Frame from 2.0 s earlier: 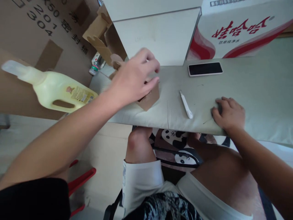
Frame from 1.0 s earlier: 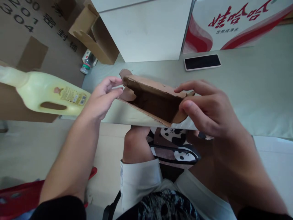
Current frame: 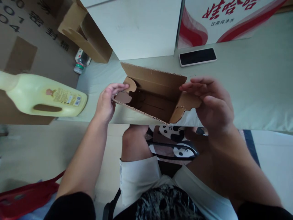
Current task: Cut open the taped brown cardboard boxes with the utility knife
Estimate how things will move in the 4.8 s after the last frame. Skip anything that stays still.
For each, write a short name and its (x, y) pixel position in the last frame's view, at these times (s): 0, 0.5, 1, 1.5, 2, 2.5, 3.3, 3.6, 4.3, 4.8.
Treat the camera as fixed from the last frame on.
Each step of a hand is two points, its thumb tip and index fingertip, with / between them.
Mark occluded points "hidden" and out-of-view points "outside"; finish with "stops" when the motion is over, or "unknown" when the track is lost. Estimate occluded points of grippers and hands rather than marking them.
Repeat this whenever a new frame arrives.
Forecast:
small brown cardboard box: (152, 95) (149, 96) (151, 97) (150, 100) (125, 87) (148, 104) (147, 105) (153, 98) (162, 93) (162, 94)
white utility knife: (178, 99) (178, 99) (178, 99) (178, 99) (178, 99) (178, 99) (178, 99) (178, 99) (186, 82) (192, 81)
left hand: (106, 86)/(123, 88) (111, 86)/(123, 90) (119, 90)/(124, 87) (126, 92)/(127, 88) (110, 94)/(115, 94) unknown
right hand: (204, 94)/(186, 81) (173, 110)/(182, 86) (169, 106)/(172, 88) (174, 103)/(170, 88) (175, 111)/(165, 85) (161, 119)/(154, 102) (162, 117)/(154, 98) (171, 107)/(161, 92) (187, 95)/(179, 86) (195, 90)/(186, 82)

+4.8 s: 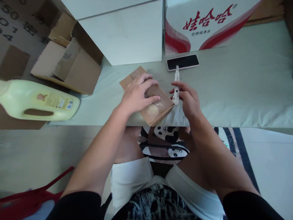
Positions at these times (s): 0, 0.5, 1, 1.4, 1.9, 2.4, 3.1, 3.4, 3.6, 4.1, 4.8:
small brown cardboard box: (149, 98) (150, 97) (148, 97) (149, 97) (149, 96) (150, 97) (148, 98) (148, 95) (147, 94) (139, 94) (143, 92)
white utility knife: (176, 86) (225, 105) (184, 117) (182, 119) (183, 119) (193, 121) (180, 95) (177, 96) (181, 92) (194, 88) (187, 92)
left hand: (159, 99)/(158, 86) (151, 89)/(156, 82) (147, 88)/(156, 80) (148, 89)/(156, 81) (148, 89)/(156, 81) (148, 89)/(156, 82) (139, 85)/(142, 81) (155, 107)/(142, 89) (159, 117)/(142, 96) (131, 112)/(126, 106) (133, 108)/(133, 116)
right hand: (177, 93)/(171, 86) (217, 94)/(200, 103) (173, 112)/(169, 118) (172, 115)/(170, 120) (174, 116)/(171, 121) (181, 118)/(178, 126) (173, 100)/(172, 96) (167, 103)/(168, 99) (171, 99)/(172, 92) (180, 97)/(184, 95) (157, 115)/(153, 109)

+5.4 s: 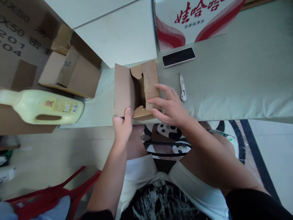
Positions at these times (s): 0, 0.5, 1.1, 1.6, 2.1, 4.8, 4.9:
small brown cardboard box: (136, 90) (136, 89) (130, 93) (131, 92) (134, 89) (145, 110) (147, 108)
left hand: (128, 107)/(129, 109) (121, 106)/(118, 106) (117, 115)/(114, 115) (107, 109)/(113, 104) (108, 110)/(117, 108) (103, 105)/(122, 110) unknown
right hand: (151, 109)/(147, 102) (160, 102)/(153, 93) (155, 106)/(152, 98) (145, 113)/(149, 110) (148, 110)/(151, 99) (167, 86)/(167, 81) (170, 83)/(171, 78)

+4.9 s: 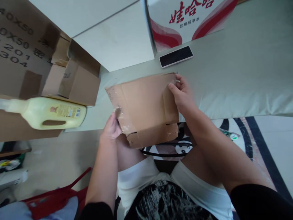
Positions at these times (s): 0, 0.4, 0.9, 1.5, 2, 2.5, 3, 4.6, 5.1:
small brown cardboard box: (146, 110) (138, 90) (135, 73) (124, 76) (268, 25) outside outside hidden hidden
larger taped brown cardboard box: (73, 82) (73, 82) (73, 82) (73, 82) (73, 82) (73, 82) (73, 82) (111, 111) (125, 108)
right hand: (167, 84)/(168, 78) (179, 75)/(179, 75) (166, 82)/(172, 90) (151, 100)/(159, 106) (268, 108)/(278, 112) outside (222, 76)/(221, 75) (140, 88)/(144, 95) unknown

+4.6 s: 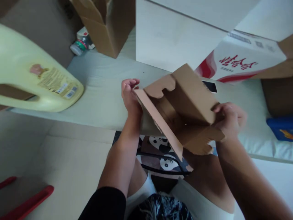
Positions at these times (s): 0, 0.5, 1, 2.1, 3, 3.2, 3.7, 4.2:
larger taped brown cardboard box: (179, 116) (165, 126) (169, 115) (169, 117) (170, 115) (169, 113) (172, 105) (170, 103)
left hand: (126, 83)/(132, 85) (162, 77)/(171, 89) unknown

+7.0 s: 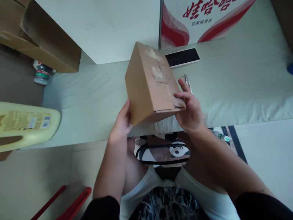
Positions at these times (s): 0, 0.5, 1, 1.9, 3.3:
larger taped brown cardboard box: (152, 84) (155, 89) (137, 105) (140, 106) (151, 109)
white utility knife: (188, 82) (188, 82) (188, 82) (188, 82) (156, 105)
left hand: (127, 98)/(138, 100) (139, 104)/(137, 99) (107, 91)/(108, 82) (115, 93)/(109, 85) (126, 99)/(122, 86)
right hand: (189, 102)/(174, 98) (180, 108)/(173, 106) (163, 125)/(157, 121) (170, 114)/(161, 108) (155, 119)/(151, 102)

